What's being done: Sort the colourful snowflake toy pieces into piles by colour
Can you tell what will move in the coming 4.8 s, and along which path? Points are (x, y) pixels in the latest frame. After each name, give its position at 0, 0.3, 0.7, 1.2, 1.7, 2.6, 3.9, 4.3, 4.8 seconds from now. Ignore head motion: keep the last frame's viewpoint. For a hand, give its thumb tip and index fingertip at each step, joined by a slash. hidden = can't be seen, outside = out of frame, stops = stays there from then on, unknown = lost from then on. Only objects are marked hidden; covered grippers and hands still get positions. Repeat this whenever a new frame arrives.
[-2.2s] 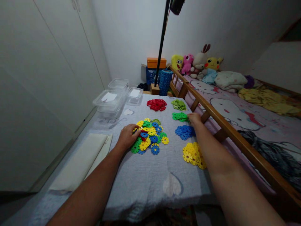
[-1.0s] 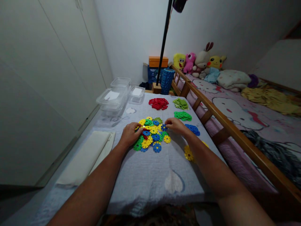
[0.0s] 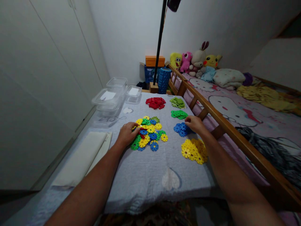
blue snowflake piece: (153, 122) (153, 122) (153, 122) (167, 119) (193, 125) hidden hidden hidden hidden
light green snowflake piece: (155, 119) (155, 119) (155, 119) (155, 119) (155, 119) (155, 119) (160, 113) (173, 102) (172, 104)
right hand: (185, 123)/(184, 123) (168, 122)/(166, 122) (155, 125)/(152, 121) (170, 119)/(168, 119) (195, 125)/(194, 125) (161, 122)/(160, 121) (162, 118)/(164, 113) (174, 106)/(175, 102) (173, 107)/(173, 104)

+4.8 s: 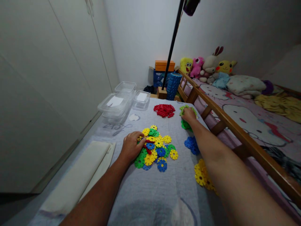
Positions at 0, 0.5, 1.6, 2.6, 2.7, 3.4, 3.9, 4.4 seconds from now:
yellow snowflake piece: (154, 127) (154, 127) (158, 128) (216, 168) (219, 169) (220, 170) hidden hidden
right hand: (184, 116)/(183, 112) (186, 115)/(183, 114) (160, 130)/(157, 127) (218, 166)/(215, 163) (222, 168)/(219, 166) (223, 170)/(219, 168) (187, 159)/(183, 156) (176, 156)/(172, 150)

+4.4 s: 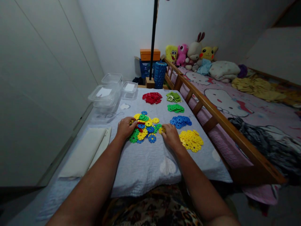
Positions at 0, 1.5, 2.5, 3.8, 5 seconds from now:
yellow snowflake piece: (161, 130) (194, 135) hidden hidden hidden
yellow snowflake piece: (156, 120) (156, 120) (156, 121) (197, 134) hidden
right hand: (163, 132)/(160, 128) (195, 137)/(193, 136) (160, 120)/(157, 119) (200, 135)/(198, 134) (161, 129)/(159, 126)

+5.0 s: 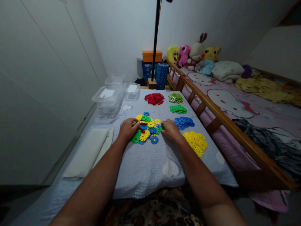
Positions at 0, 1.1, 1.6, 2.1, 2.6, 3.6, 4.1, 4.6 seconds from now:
yellow snowflake piece: (158, 121) (158, 121) (158, 121) (160, 123) (183, 134) hidden hidden hidden
blue snowflake piece: (153, 131) (153, 131) (153, 131) (153, 131) (153, 131) (153, 131) (153, 130) (160, 125)
left hand: (139, 123)/(138, 122) (139, 123)/(138, 122) (139, 123)/(138, 122) (139, 124)/(139, 122) (140, 124)/(139, 121) (148, 142)/(142, 124) (148, 140)/(143, 124) (146, 138)/(143, 124)

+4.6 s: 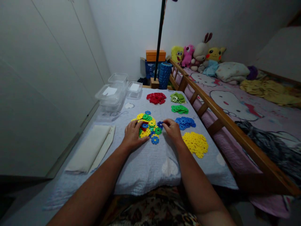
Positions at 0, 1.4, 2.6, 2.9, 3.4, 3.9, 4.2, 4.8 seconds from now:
green snowflake piece: (159, 131) (159, 131) (180, 108) (177, 108) (173, 108) hidden hidden hidden
yellow snowflake piece: hidden hidden (155, 128) (155, 128) (155, 128) (153, 127) (154, 125) (173, 123)
left hand: (147, 137)/(144, 122) (145, 135)/(143, 124) (143, 129)/(141, 122) (143, 128)/(140, 121) (141, 127)/(139, 121) (136, 125)/(137, 122) stops
right hand: (164, 124)/(162, 124) (169, 126)/(166, 125) (180, 110)/(179, 109) (178, 108)/(177, 107) (175, 108)/(173, 107) (154, 126)/(150, 123) (153, 126)/(151, 125) (175, 121)/(173, 122)

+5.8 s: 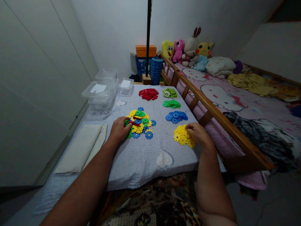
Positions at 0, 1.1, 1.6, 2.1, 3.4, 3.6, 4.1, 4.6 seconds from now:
blue snowflake piece: (153, 123) (156, 124) (173, 114) (177, 114) hidden hidden hidden hidden
blue snowflake piece: (149, 135) (149, 135) (149, 135) (149, 135) (152, 127) (163, 118) (173, 114) (172, 115)
right hand: (189, 130)/(185, 130) (158, 124)/(155, 121) (176, 114)/(174, 112) (178, 114)/(175, 111) (154, 127)/(155, 125) (164, 117)/(163, 116) (176, 114)/(172, 112) (175, 117)/(170, 114)

